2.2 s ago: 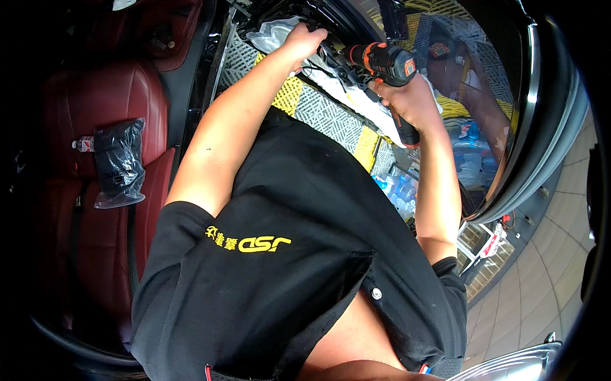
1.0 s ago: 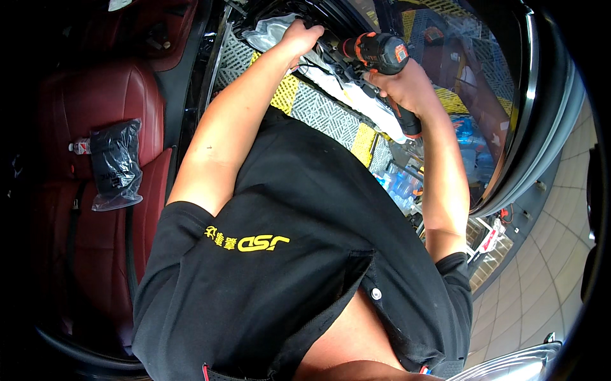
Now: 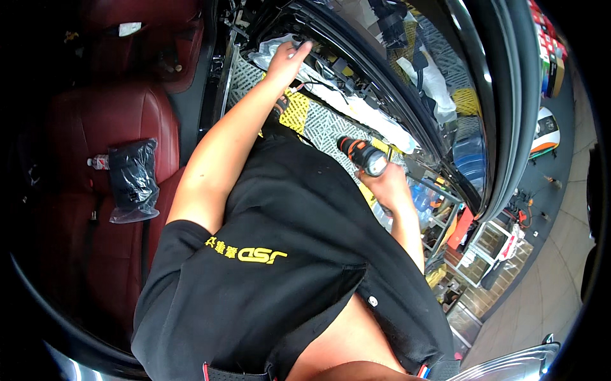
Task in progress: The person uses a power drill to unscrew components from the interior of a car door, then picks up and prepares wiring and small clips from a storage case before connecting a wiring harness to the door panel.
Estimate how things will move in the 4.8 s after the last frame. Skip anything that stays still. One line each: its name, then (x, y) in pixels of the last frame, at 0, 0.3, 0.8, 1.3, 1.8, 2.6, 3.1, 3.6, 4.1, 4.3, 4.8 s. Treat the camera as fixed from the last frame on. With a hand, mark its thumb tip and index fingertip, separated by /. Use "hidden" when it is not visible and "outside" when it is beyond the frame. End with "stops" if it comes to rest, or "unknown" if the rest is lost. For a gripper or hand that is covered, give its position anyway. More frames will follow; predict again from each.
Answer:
black and orange cordless drill: (365, 157) (343, 183) (343, 198) hidden hidden (316, 214) (320, 225) (329, 240) (390, 198) (403, 182) (425, 161)
black car door with trim panel removed: (396, 90) (396, 90) (396, 90) (402, 94) (399, 93) (368, 92) (353, 72) (304, 74) (293, 90) (300, 99) (271, 122)
left hand: (310, 46)/(293, 45) (246, 100)/(240, 107) (197, 130)/(191, 128) (314, 68)/(318, 58) (310, 65)/(315, 56) (286, 68)/(302, 49) (283, 57)/(289, 34) (271, 61)/(258, 52) (332, 134)/(320, 132) (355, 158)/(349, 161) (405, 120)/(403, 121)
right hand: (360, 177)/(370, 168) (344, 194)/(349, 191) (341, 208)/(347, 205) unknown

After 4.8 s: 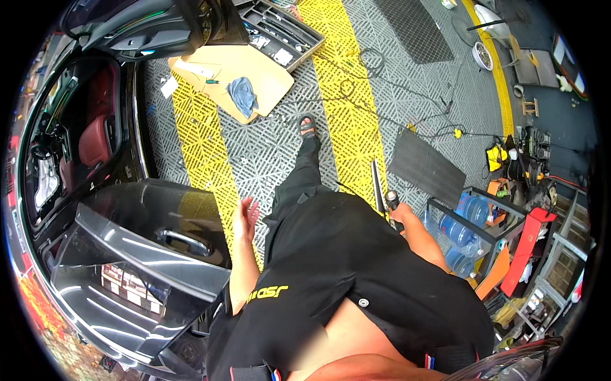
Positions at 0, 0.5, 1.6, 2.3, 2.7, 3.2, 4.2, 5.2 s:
black and orange cordless drill: (392, 202) (403, 126) (338, 35) (323, 30) stops
left hand: (240, 201)/(250, 198) (263, 121)/(263, 131) (266, 59)/(266, 55) (268, 57)/(269, 58) (261, 45)/(260, 44) (275, 53)/(276, 53) (260, 51)/(260, 51) (247, 39)/(243, 35)
right hand: (388, 213)/(395, 211) (399, 127)/(400, 132) (343, 45)/(340, 34) (299, 5)/(296, 2) (293, 12)/(289, 10) (296, 12)/(292, 11) (297, 16)/(293, 14) (307, 20)/(304, 18)

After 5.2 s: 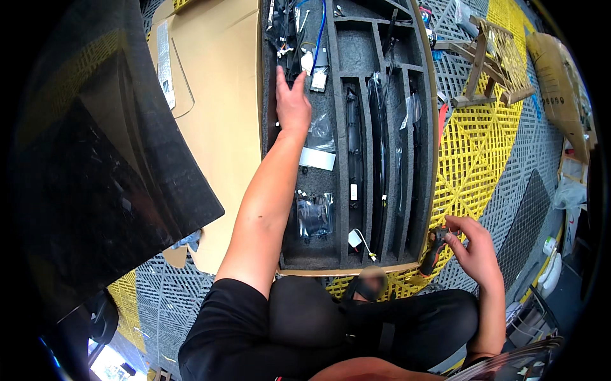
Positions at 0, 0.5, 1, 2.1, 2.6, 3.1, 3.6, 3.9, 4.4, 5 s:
black wiring harness bundle: (291, 55) (290, 54) (310, 87) (318, 134) stops
silvery anti-static parts bag: (279, 29) (279, 29) (279, 29) (347, 9) (281, 17) (281, 17) (281, 17) (281, 17) hidden hidden
short adapter wire with white plug: hidden hidden hidden hidden hidden hidden (316, 89) (301, 81) (382, 180) (405, 259)
left hand: (301, 90)/(302, 73) (303, 89)/(294, 73) (320, 130)/(324, 118) (327, 40)/(333, 37) (300, 53)/(302, 50) (305, 83)/(301, 77) (321, 92)/(308, 82) (304, 85)/(296, 77) (379, 180)/(384, 171) (398, 266)/(395, 261)
right hand: (449, 237)/(451, 219) (447, 241)/(448, 222) (441, 246)/(443, 224) (452, 266)/(456, 247) (456, 269)/(460, 251) (455, 262)/(459, 243) (456, 259)/(459, 240) (456, 257)/(459, 238) (450, 253)/(451, 233) (407, 265)/(403, 234)

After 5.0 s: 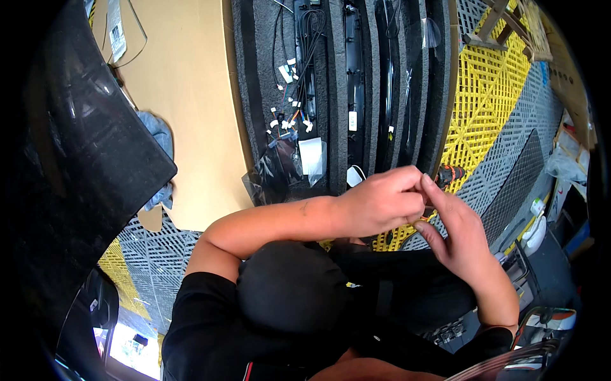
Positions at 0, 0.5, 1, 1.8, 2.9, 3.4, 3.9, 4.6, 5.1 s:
short adapter wire with white plug: (424, 211) (435, 195) (462, 175) (442, 155) (431, 165) (423, 162) (416, 159) (417, 151) (417, 157)
short white-sleeved wire: (285, 73) (318, 80) (356, 90) (416, 158) hidden hidden hidden hidden hidden
left hand: (414, 217)/(411, 211) (282, 82)/(281, 71) (332, 83)/(331, 85) (407, 163)/(396, 159) (417, 177)/(420, 156) (411, 171)/(413, 154) (405, 167)/(407, 149) (408, 162)/(414, 144) (405, 166)/(413, 148)
right hand: (425, 218)/(426, 181) (442, 201)/(442, 191) (456, 186)/(462, 155) (430, 163)/(432, 152) (432, 173)/(428, 152) (440, 171)/(438, 139) (436, 173)/(436, 161) (434, 165)/(437, 155) (430, 164)/(426, 150)

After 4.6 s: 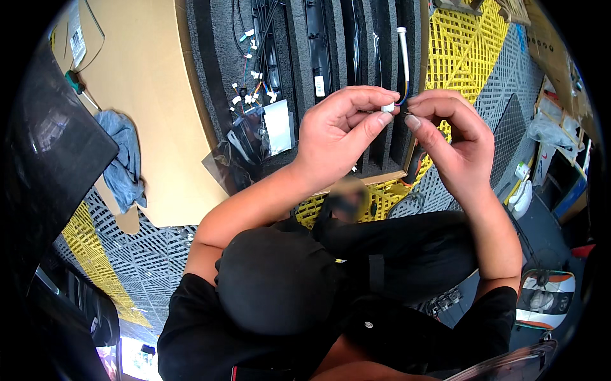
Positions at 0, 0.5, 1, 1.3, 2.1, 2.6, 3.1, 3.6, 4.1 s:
right hand: (412, 120)/(415, 109) (408, 119)/(402, 105) (405, 122)/(410, 113) (406, 122)/(414, 115) (403, 119)/(424, 118) (402, 119)/(424, 120) (399, 120)/(423, 125) (398, 126)/(401, 107) (398, 120)/(400, 107)

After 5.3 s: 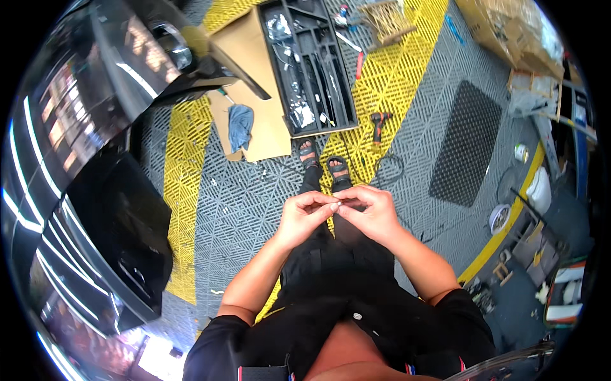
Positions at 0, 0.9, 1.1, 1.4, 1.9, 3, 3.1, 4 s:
short adapter wire with white plug: (339, 202) outside (219, 380) (210, 380) (204, 376) (158, 357) (157, 357) (146, 353)
left hand: (333, 207)/(335, 201) (230, 378)/(221, 379) (223, 378)/(216, 380) (215, 380)/(209, 380) (208, 376)/(204, 377) (161, 358)/(158, 358) (160, 357)/(157, 357) (148, 355)/(146, 353)
right hand: (339, 208)/(337, 194) outside outside/(206, 380) (209, 380)/(201, 377) (202, 377)/(198, 374) (157, 358)/(155, 355) (156, 358)/(154, 355) (146, 354)/(142, 350)

